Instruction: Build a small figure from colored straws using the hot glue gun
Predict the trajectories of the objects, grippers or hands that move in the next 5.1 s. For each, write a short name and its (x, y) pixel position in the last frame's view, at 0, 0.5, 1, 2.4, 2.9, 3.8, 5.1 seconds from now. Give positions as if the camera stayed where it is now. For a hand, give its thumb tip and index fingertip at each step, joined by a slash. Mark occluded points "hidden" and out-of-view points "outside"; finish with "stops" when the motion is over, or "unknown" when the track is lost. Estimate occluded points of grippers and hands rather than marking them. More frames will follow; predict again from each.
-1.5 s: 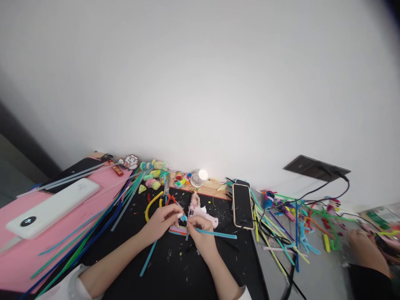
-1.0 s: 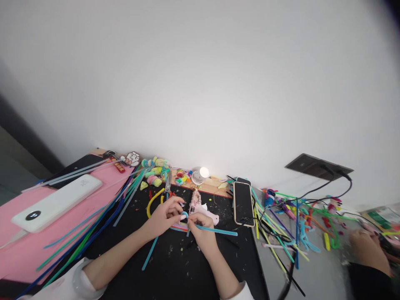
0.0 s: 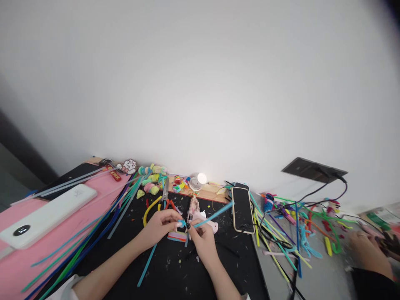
light blue pipe cleaner coil: (184, 224) (184, 229) (181, 220) (176, 211) (167, 201) (155, 194) (165, 198)
yellow and red handled scissors: (163, 201) (163, 201) (163, 201) (163, 201) (163, 201) (165, 199) (201, 217)
left hand: (181, 224)/(180, 223) (181, 230)/(182, 231) (183, 221)/(181, 216) (176, 213)/(174, 207) (168, 205)/(164, 196) (157, 198)/(154, 187) (165, 201)/(162, 194)
right hand: (188, 224)/(188, 232) (193, 220)/(192, 233) (200, 217)/(197, 231) (208, 215)/(203, 221) (206, 218)/(201, 224) (165, 216)/(165, 211) (196, 221)/(195, 221)

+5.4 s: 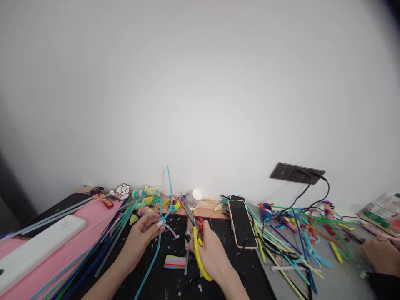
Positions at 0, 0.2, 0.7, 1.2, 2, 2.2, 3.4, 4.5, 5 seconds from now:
light blue pipe cleaner coil: (162, 221) (161, 219) (166, 226) (168, 228) (165, 223) (157, 217) (158, 220) (172, 230) (175, 230)
yellow and red handled scissors: (196, 227) (193, 233) (185, 246) (184, 247) (187, 243) (185, 238) (147, 254) (145, 227) (145, 227)
multicolored striped pipe cleaner bundle: (175, 262) (175, 262) (175, 262) (175, 262) (175, 262) (175, 262) hidden (183, 238) (184, 237)
left hand: (163, 222)/(158, 218) (162, 222)/(158, 216) (166, 229)/(163, 223) (169, 230)/(164, 227) (165, 225)/(161, 223) (159, 218)/(155, 215) (154, 226)/(157, 222) (167, 231)/(171, 231) (171, 236)/(178, 231)
right hand: (193, 238)/(197, 236) (194, 244)/(198, 244) (187, 256)/(195, 260) (185, 258)/(195, 262) (192, 255)/(193, 260) (191, 256)/(187, 252) (158, 254)/(151, 240) (186, 245)/(179, 235) (187, 243)/(181, 235)

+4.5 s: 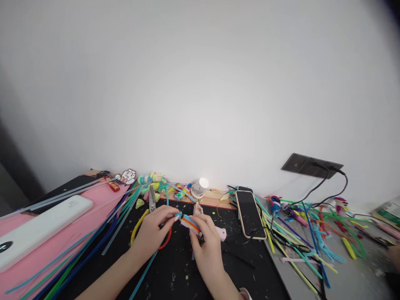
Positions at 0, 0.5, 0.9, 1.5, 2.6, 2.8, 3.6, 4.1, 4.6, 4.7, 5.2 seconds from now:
light blue pipe cleaner coil: (179, 215) (183, 215) (179, 219) (176, 219) (185, 226) stops
multicolored striped pipe cleaner bundle: (191, 224) (191, 224) (191, 226) (188, 226) (188, 232) (189, 232) (186, 231) stops
left hand: (175, 215)/(179, 216) (179, 220)/(185, 216) (181, 220)/(178, 220) (178, 221)/(177, 216) (182, 228)/(187, 227) (182, 229)/(187, 230) (183, 231)/(190, 225) (181, 221)/(182, 221) (183, 229)/(186, 225) (182, 230)/(185, 225) (183, 232)/(187, 224)
right hand: (195, 230)/(188, 220) (196, 228)/(189, 220) (192, 230)/(191, 222) (192, 231)/(188, 227) (189, 233)/(185, 229) (189, 234)/(185, 230) (184, 236)/(192, 230) (184, 237)/(187, 231) (186, 236)/(188, 232) stops

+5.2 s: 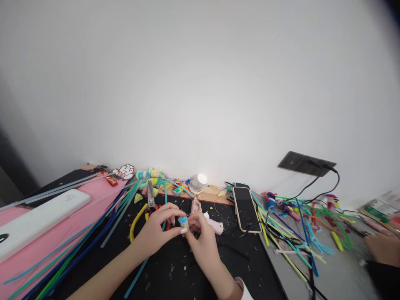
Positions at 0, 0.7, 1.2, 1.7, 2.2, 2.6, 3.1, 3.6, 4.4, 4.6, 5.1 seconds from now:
light blue pipe cleaner coil: (182, 220) (181, 218) (169, 206) hidden hidden hidden hidden hidden hidden hidden hidden
multicolored striped pipe cleaner bundle: (184, 226) (185, 224) (177, 237) (177, 237) (177, 237) (178, 238) (175, 229) (176, 231) (167, 210) stops
pink hot glue gun: (198, 210) (198, 210) (198, 210) (198, 217) (205, 212) (205, 211) (205, 212) (206, 211) (199, 218) (198, 219) (197, 220)
left hand: (182, 226)/(186, 218) (181, 219)/(181, 217) (173, 209)/(172, 204) (174, 209)/(173, 219) (174, 215)/(174, 226) (176, 238)/(173, 236) (179, 226)/(177, 231) (177, 236)/(183, 232) (170, 210)/(168, 214) stops
right hand: (186, 228)/(187, 224) (186, 228)/(185, 222) (195, 227)/(187, 216) (207, 226)/(204, 212) (207, 217)/(205, 207) (207, 217)/(204, 208) (206, 219)/(203, 208) (207, 216)/(204, 206) (193, 227)/(188, 221) stops

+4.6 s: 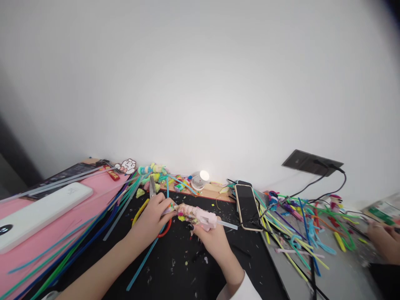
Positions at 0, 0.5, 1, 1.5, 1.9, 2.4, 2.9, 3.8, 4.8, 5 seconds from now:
left hand: (173, 209)/(170, 214) (171, 208)/(171, 212) (171, 206)/(171, 208) (172, 208)/(175, 207) (171, 209)/(173, 211) (172, 210)/(175, 211) (173, 208)/(172, 213) (174, 211)/(165, 218) stops
right hand: (194, 225)/(188, 220) (194, 224)/(188, 220) (196, 222)/(192, 222) (194, 222)/(190, 217) (194, 223)/(190, 217) (193, 225)/(188, 220) (191, 224)/(188, 219) (192, 224)/(188, 223) (192, 225)/(190, 228) (193, 227)/(191, 230)

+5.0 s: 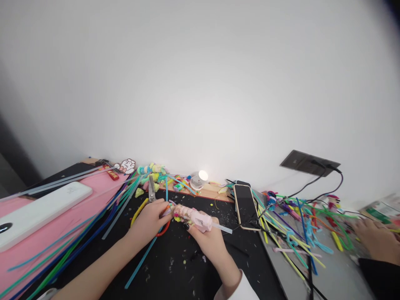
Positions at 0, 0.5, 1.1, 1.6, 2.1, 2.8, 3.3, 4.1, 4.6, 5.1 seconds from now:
multicolored striped pipe cleaner bundle: (168, 209) (168, 209) (167, 210) (168, 209) (168, 209) (168, 208) (167, 210) (166, 208) (168, 209) (171, 217)
pink hot glue gun: (196, 217) (196, 217) (196, 217) (197, 216) (197, 216) (197, 216) (196, 218) (196, 218) (202, 208) (197, 210)
left hand: (172, 212)/(162, 218) (169, 212)/(162, 218) (168, 211)/(162, 217) (170, 210)/(162, 218) (169, 209)/(162, 218) (167, 210)/(163, 217) (165, 212)/(164, 218) (167, 209)/(163, 217) (173, 209)/(162, 217) (183, 222)/(180, 224)
right hand: (191, 226)/(189, 229) (190, 226)/(188, 228) (191, 227)/(188, 227) (192, 224)/(188, 227) (192, 225)/(189, 227) (193, 225)/(189, 227) (191, 226)/(189, 227) (192, 226)/(191, 229) (202, 215)/(201, 211) (205, 218)/(204, 202)

